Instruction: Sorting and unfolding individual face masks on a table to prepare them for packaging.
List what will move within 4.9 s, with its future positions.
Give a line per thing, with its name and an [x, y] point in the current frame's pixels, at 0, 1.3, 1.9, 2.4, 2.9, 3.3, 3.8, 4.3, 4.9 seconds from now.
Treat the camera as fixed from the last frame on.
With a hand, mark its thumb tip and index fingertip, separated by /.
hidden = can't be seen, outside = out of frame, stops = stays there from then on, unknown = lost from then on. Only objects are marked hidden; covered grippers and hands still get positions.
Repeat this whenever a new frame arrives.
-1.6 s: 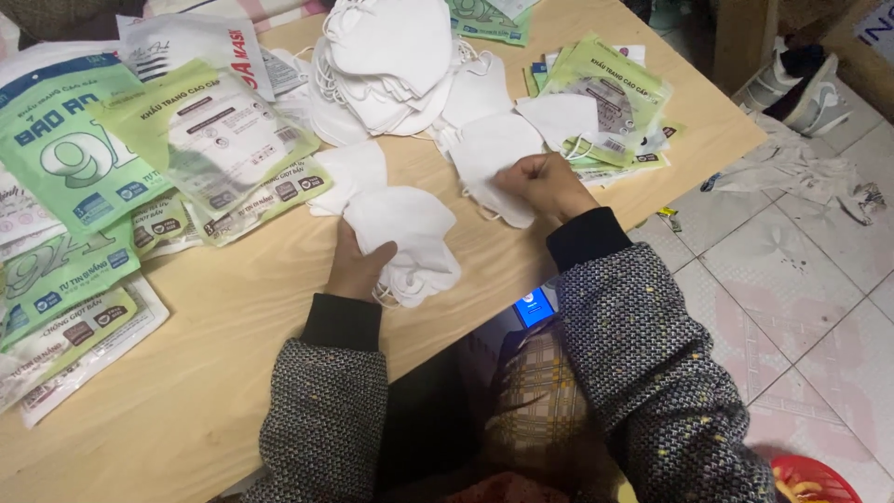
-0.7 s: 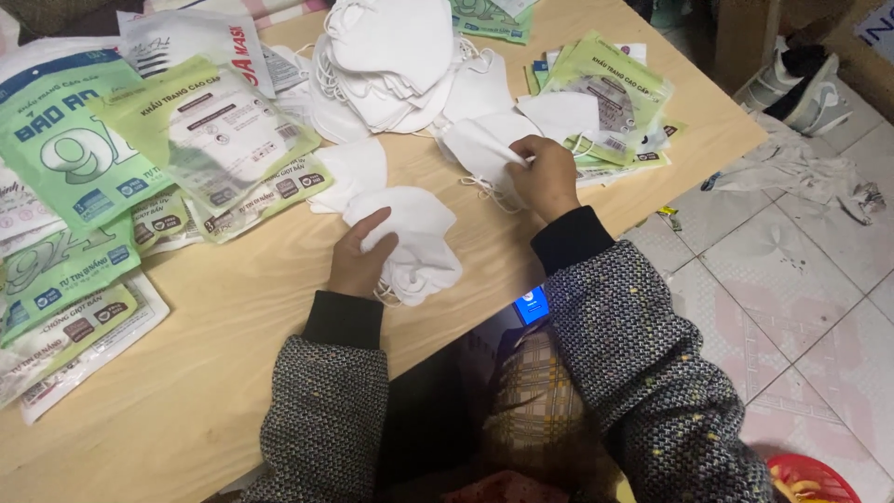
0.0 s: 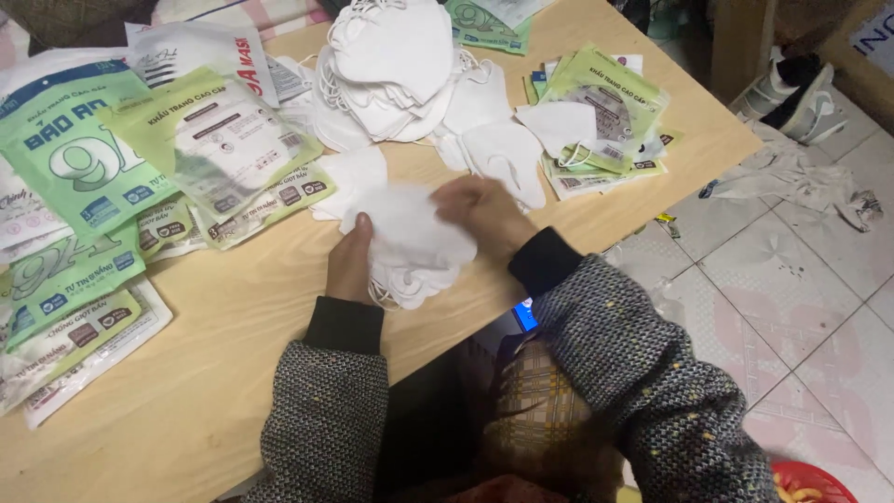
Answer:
stack of white face masks: [411, 263] [394, 220] [393, 223] [402, 227] [407, 230] [409, 234] [395, 227] [398, 234] [334, 223]
left hand: [366, 210]/[373, 215] [350, 227]/[350, 206] [344, 241]/[357, 215] [375, 246]/[349, 195] [320, 239]/[359, 198] [433, 302]/[433, 234] [411, 254]/[391, 234] [427, 266]/[380, 228] [320, 214]/[344, 199]
right hand: [432, 206]/[430, 193] [393, 272]/[402, 219] [394, 254]/[407, 230] [400, 270]/[413, 236] [410, 266]/[413, 235] [409, 269]/[416, 241] [397, 264]/[409, 237] [414, 254]/[415, 235] [401, 213]/[391, 198]

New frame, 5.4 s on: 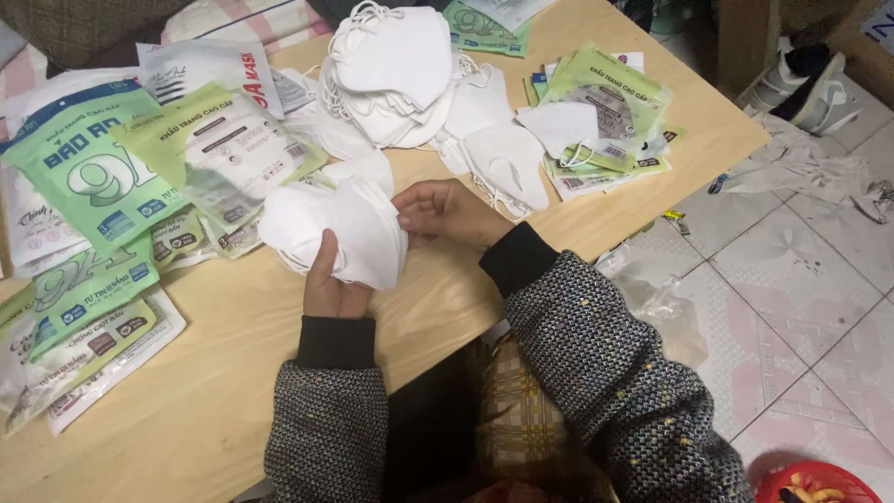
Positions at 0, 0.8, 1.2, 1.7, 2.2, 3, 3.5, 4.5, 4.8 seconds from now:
right hand: [401, 222]/[390, 208] [396, 229]/[384, 174] [389, 226]/[380, 219] [389, 237]/[380, 221] [403, 234]/[380, 188] [399, 224]/[378, 196] [396, 228]/[380, 180] [390, 223]/[377, 205] [393, 230]/[380, 208]

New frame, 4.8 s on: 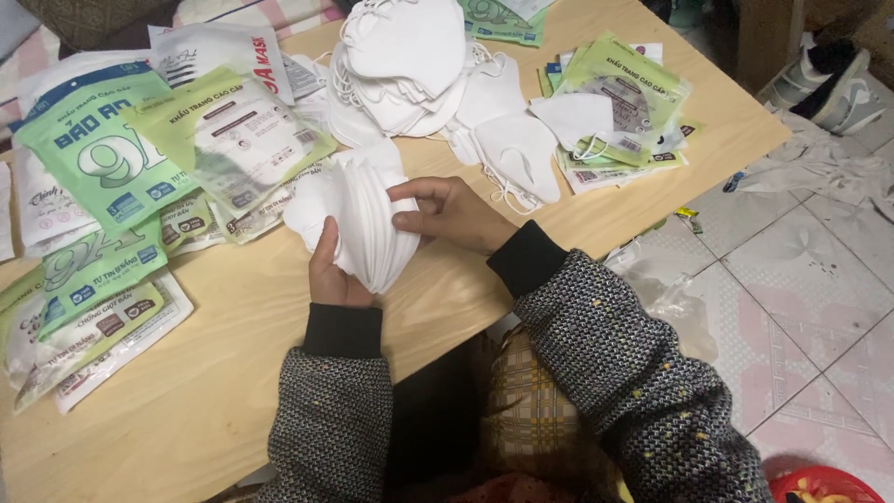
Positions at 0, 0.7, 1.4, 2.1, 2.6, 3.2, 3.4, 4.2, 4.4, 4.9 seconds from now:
stack of white face masks: [355, 218] [356, 219] [356, 221] [356, 220] [358, 219] [422, 124] [368, 197] [373, 216] [367, 222] [384, 222]
left hand: [327, 210]/[357, 195] [326, 210]/[357, 196] [329, 205]/[359, 189] [334, 208]/[363, 192] [332, 211]/[362, 197] [361, 226]/[334, 211] [372, 226]/[363, 208] [371, 236]/[352, 223] [394, 240]/[361, 218] [412, 247]/[384, 223]
right hand: [403, 220]/[391, 197] [400, 205]/[385, 181] [394, 207]/[383, 175] [398, 204]/[385, 175] [401, 212]/[394, 153] [460, 144]/[473, 111] [410, 205]/[410, 170] [413, 239]/[396, 190] [412, 232]/[397, 189] [421, 236]/[410, 210]

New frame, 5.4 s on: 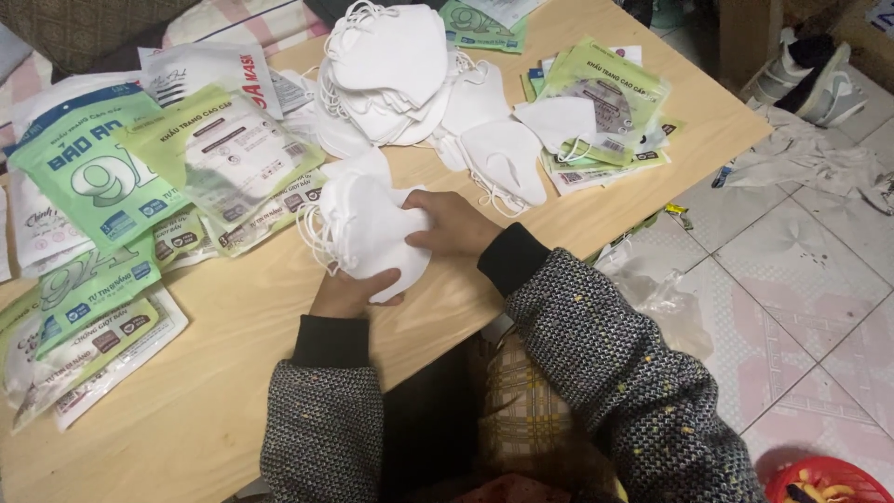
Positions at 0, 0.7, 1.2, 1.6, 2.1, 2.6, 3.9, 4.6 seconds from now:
stack of white face masks: [369, 232] [368, 223] [365, 218] [338, 213] [329, 219] [328, 219] [259, 220] [270, 219]
light green mask pouch: [598, 102] [598, 102] [598, 102] [598, 102] [599, 100] [598, 101] [419, 195] [507, 137]
left hand: [410, 269]/[378, 244] [401, 263]/[381, 251] [396, 256]/[380, 255] [375, 243]/[364, 238] [367, 246]/[359, 233] [364, 250]/[357, 235] [317, 247]/[302, 215] [327, 249]/[310, 213]
right hand: [407, 239]/[401, 211] [404, 239]/[402, 212] [399, 235]/[395, 205] [445, 175]/[442, 159] [637, 142]/[653, 127] [632, 139]/[640, 133] [490, 141]/[488, 137] [588, 135]/[590, 138]

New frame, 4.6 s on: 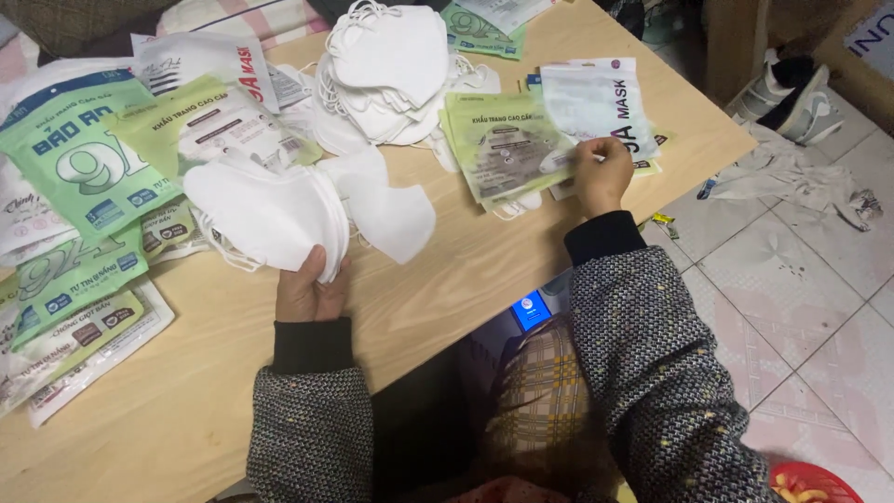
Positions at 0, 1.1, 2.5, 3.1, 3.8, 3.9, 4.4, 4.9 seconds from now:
stack of white face masks: [268, 217] [253, 218] [426, 143] [382, 194] [387, 275] [390, 280] [362, 282] [307, 295]
light green mask pouch: [506, 144] [422, 102] [407, 242] [327, 306] [282, 303] [295, 302] [317, 299] [318, 304]
light green mask pouch: [517, 182] [521, 149] stops
left hand: [325, 249]/[308, 213] [311, 245]/[301, 222] [430, 306]/[420, 276] [369, 309]/[361, 291] [349, 292]/[333, 272] [350, 294]/[338, 270] [359, 291]/[347, 264] [392, 299]/[386, 264]
right hand: [585, 145]/[587, 148] [457, 192]/[439, 174] [451, 160]/[456, 136] [419, 196]/[402, 167] [423, 265]/[400, 251] [416, 281]/[393, 265] [375, 279]/[363, 247] [385, 284]/[365, 271]

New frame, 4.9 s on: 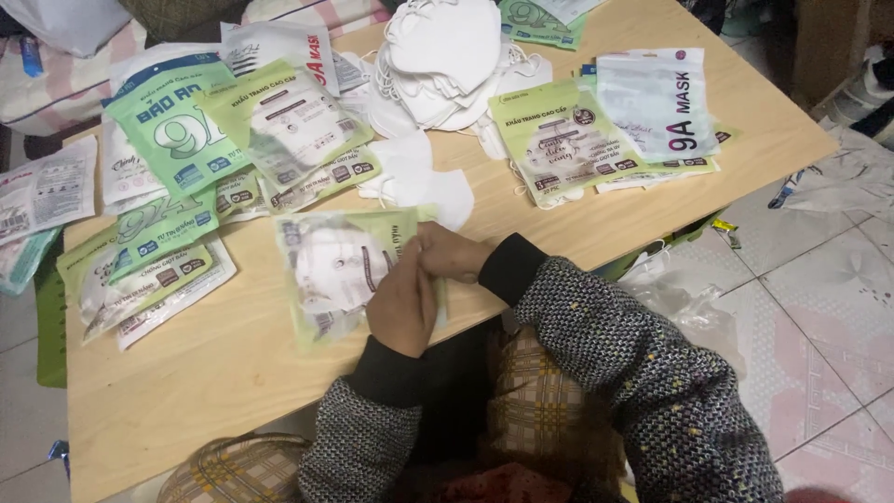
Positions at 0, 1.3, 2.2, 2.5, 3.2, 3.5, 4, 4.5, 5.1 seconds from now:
stack of white face masks: [349, 265] [205, 143] stops
white folded face mask: [444, 197] [444, 197] [437, 215] [433, 272] [419, 241] [414, 245] [409, 246] stops
light green mask pouch: [356, 272] [191, 139] stops
light green mask pouch: [560, 140] [560, 140] [560, 140] [560, 140] [549, 113] [653, 40] [622, 68] [599, 98] [599, 98]
white folded face mask: hidden hidden hidden hidden [542, 156] [542, 156] [542, 156] [531, 140] [509, 128]
left hand: [421, 271]/[418, 238] [165, 162]/[67, 173] [366, 217]/[358, 208] [429, 247]/[424, 237] [388, 239]/[390, 232] [386, 234]/[362, 200] [381, 231]/[384, 214] stops
right hand: [421, 262]/[403, 249] [446, 182]/[441, 175] [456, 200]/[461, 191] [435, 249]/[433, 231] [612, 127]/[609, 128] [724, 65]/[740, 49] [691, 87]/[695, 54] [517, 165]/[528, 149] [500, 170]/[512, 168]

